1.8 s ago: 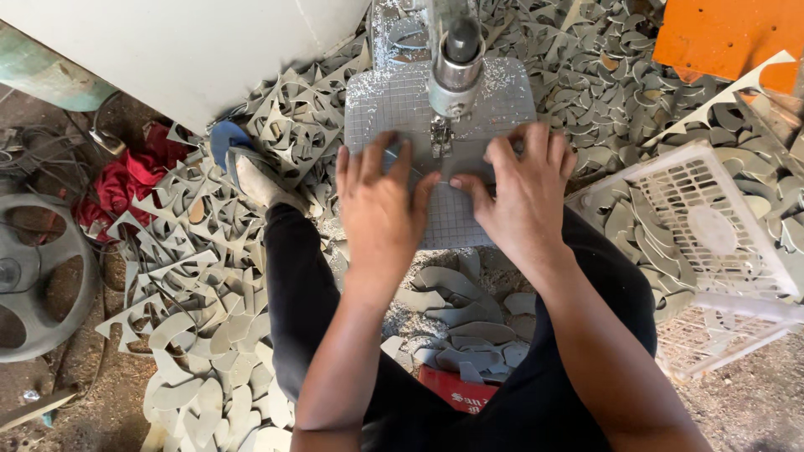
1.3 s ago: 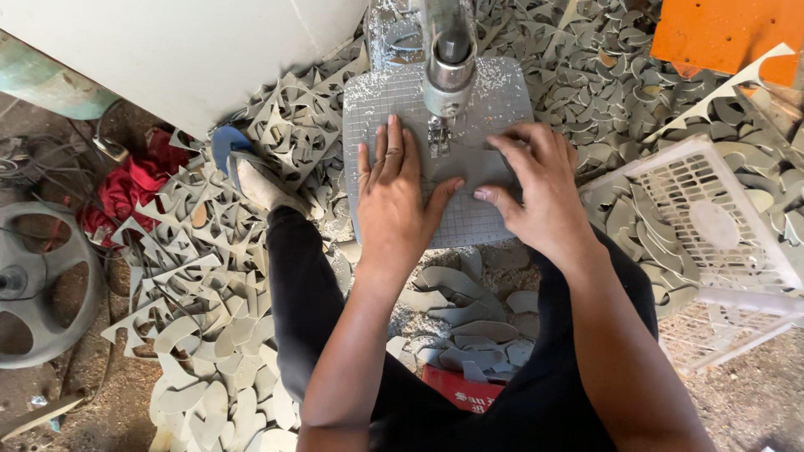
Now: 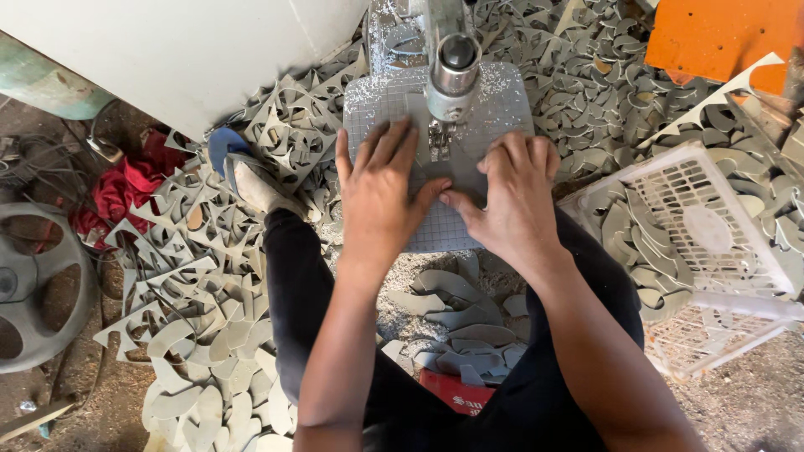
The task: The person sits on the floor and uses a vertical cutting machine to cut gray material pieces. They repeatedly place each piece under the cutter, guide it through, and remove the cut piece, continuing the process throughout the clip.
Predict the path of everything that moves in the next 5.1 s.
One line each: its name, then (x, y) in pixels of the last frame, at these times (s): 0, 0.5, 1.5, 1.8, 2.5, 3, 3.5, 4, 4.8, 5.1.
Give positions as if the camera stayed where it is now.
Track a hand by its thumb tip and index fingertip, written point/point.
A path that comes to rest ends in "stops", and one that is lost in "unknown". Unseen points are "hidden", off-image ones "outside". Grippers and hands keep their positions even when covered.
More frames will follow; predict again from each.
curved gray material piece: (442, 166) (446, 166) (441, 169) (441, 167) (438, 161) (440, 162) (443, 150) (445, 142) (450, 129) (451, 125)
left hand: (445, 189)/(411, 128) (443, 182)/(418, 125) (432, 201)/(421, 160) (428, 194)/(420, 155) (417, 176)/(417, 141) (435, 195)/(412, 169) (433, 182)/(414, 158) (431, 178)/(412, 149) (430, 168)/(416, 135) (430, 167)/(420, 132)
right hand: (450, 201)/(483, 173) (462, 217)/(482, 179) (435, 214)/(476, 122) (427, 211)/(470, 122) (411, 194)/(474, 116) (444, 207)/(470, 136) (446, 198)/(467, 136) (444, 199)/(470, 132) (445, 192)/(473, 128) (447, 196)/(476, 128)

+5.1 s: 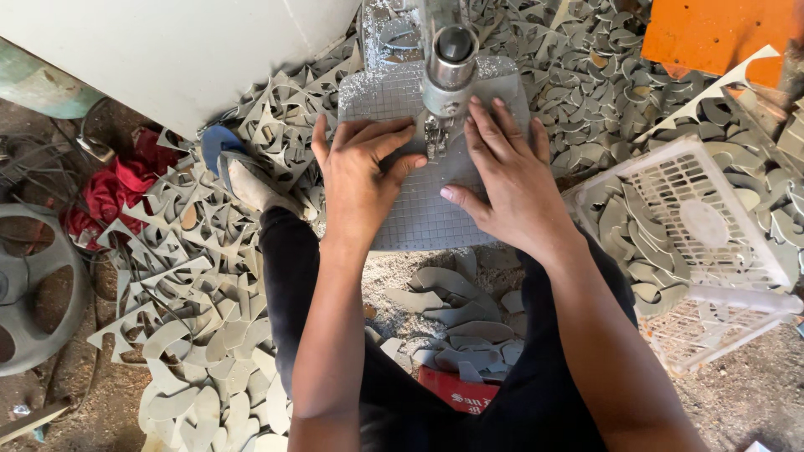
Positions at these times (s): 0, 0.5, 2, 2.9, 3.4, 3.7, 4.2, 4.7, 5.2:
curved gray material piece: (448, 121) (455, 115) (368, 142) (423, 261) hidden hidden hidden hidden hidden
curved gray material piece: (443, 280) (443, 280) (443, 280) (443, 280) (437, 280) (413, 279) (476, 199) (453, 180) (451, 182)
left hand: (427, 163)/(416, 128) (427, 158)/(423, 129) (400, 214)/(400, 199) (405, 173)/(403, 157) (401, 179)/(400, 166) (403, 181)/(404, 169) (458, 243)/(448, 202) (417, 212)/(419, 199) (428, 208)/(414, 186)
right hand: (444, 193)/(473, 123) (447, 190)/(465, 129) (451, 237)/(450, 201) (583, 273)/(609, 255) (436, 294)/(438, 251) (414, 291)/(407, 279) (516, 207)/(514, 202) (486, 193)/(497, 164) (484, 196)/(491, 161)

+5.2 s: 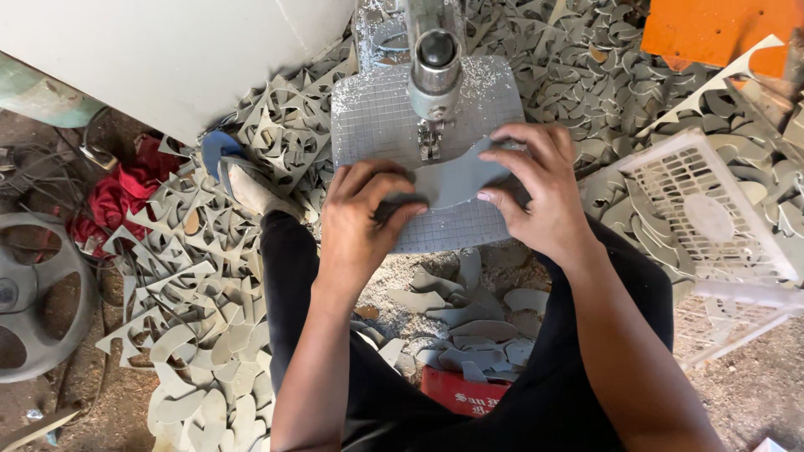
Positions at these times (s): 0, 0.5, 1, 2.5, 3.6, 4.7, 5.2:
curved gray material piece: (446, 182) (444, 172) (442, 169) (440, 164) stops
left hand: (424, 209)/(408, 188) (419, 201)/(405, 177) (420, 198)/(407, 173) (405, 178)/(402, 146) (431, 181)/(400, 127) (435, 191)/(409, 131) (424, 185)/(410, 124)
right hand: (481, 196)/(486, 160) (479, 181)/(480, 159) (479, 178)/(482, 156) (465, 189)/(485, 170) (469, 200)/(475, 154) (457, 215)/(475, 171) (445, 212)/(470, 168)

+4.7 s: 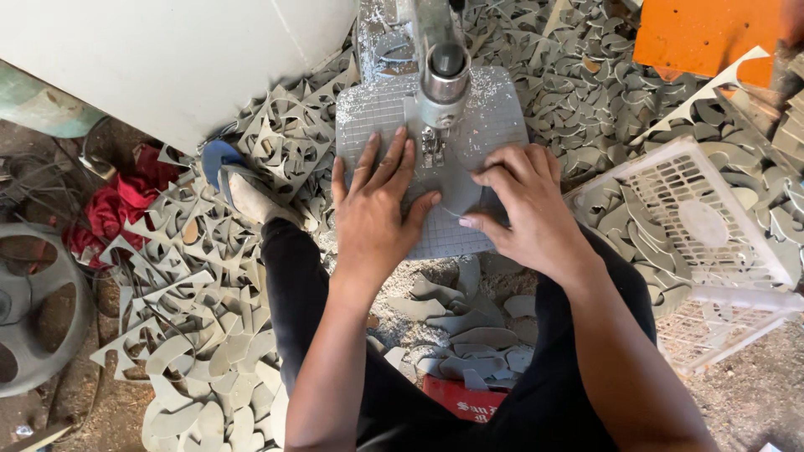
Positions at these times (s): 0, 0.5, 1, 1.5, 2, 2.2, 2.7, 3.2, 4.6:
curved gray material piece: (442, 173) (440, 173) (437, 173) (436, 171) (437, 162) (438, 164) (438, 159) (439, 152) (442, 135)
left hand: (438, 199)/(412, 140) (427, 193)/(413, 133) (417, 185)/(408, 128) (422, 195)/(413, 163) (427, 191)/(414, 161) (441, 211)/(416, 167) (437, 199)/(416, 159) (432, 191)/(414, 153) (424, 177)/(412, 148)
right hand: (460, 223)/(478, 179) (448, 219)/(473, 176) (434, 220)/(459, 147) (422, 211)/(459, 147) (454, 201)/(460, 148) (463, 195)/(460, 145) (464, 184)/(460, 147) (464, 184)/(462, 145) (461, 181)/(465, 137)

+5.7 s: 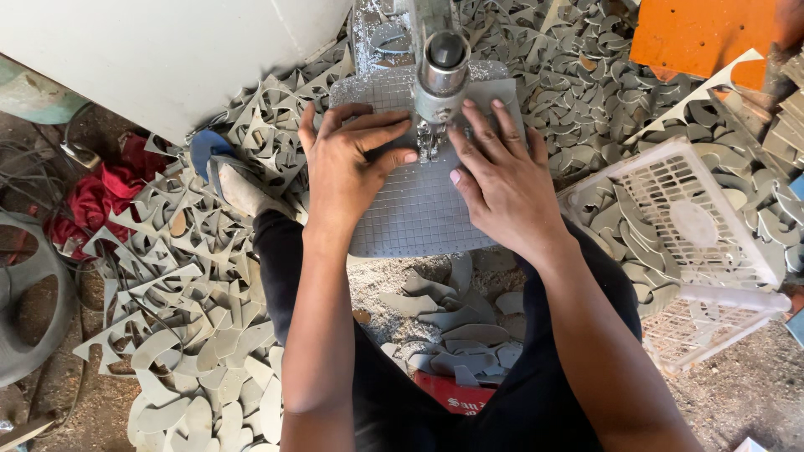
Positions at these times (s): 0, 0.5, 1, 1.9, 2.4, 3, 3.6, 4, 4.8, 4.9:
curved gray material piece: (442, 110) (413, 82) (368, 139) (418, 257) (418, 257) (418, 257) hidden hidden hidden hidden
curved gray material piece: (410, 304) (410, 304) (410, 304) (410, 304) (405, 305) (447, 306) (433, 196) (433, 182) stops
left hand: (420, 160)/(411, 122) (407, 117)/(392, 86) (393, 214)/(373, 204) (415, 184)/(412, 180) (414, 193)/(410, 186) (397, 190)/(399, 179) (425, 222)/(402, 175) (427, 209)/(397, 163) (431, 203)/(401, 161) (431, 203)/(401, 159)
right hand: (460, 172)/(456, 126) (462, 160)/(460, 126) (467, 227)/(457, 192) (476, 304)/(475, 266) (400, 307)/(401, 271) (471, 291)/(460, 287) (468, 217)/(468, 175) (466, 196)/(460, 157) (468, 189)/(461, 152) (467, 189)/(460, 152)

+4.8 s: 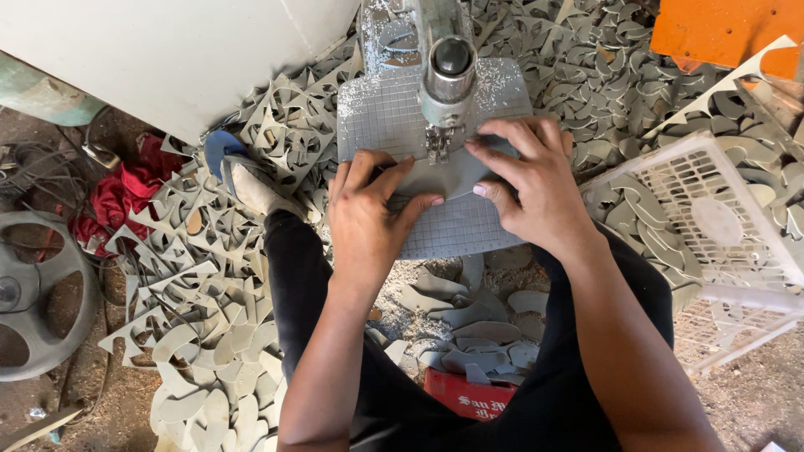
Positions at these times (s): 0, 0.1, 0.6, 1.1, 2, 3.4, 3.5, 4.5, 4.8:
left hand: (438, 204)/(409, 161) (438, 204)/(409, 159) (434, 199)/(410, 150) (428, 192)/(411, 142) (439, 182)/(397, 137) (447, 186)/(414, 104) (446, 186)/(415, 101) (441, 204)/(415, 136) (433, 198)/(416, 138)
right hand: (477, 189)/(470, 151) (476, 188)/(469, 151) (471, 189)/(470, 150) (469, 189)/(473, 147) (461, 201)/(479, 153) (472, 214)/(489, 175) (468, 213)/(487, 175) (442, 219)/(479, 143) (434, 216)/(470, 133)

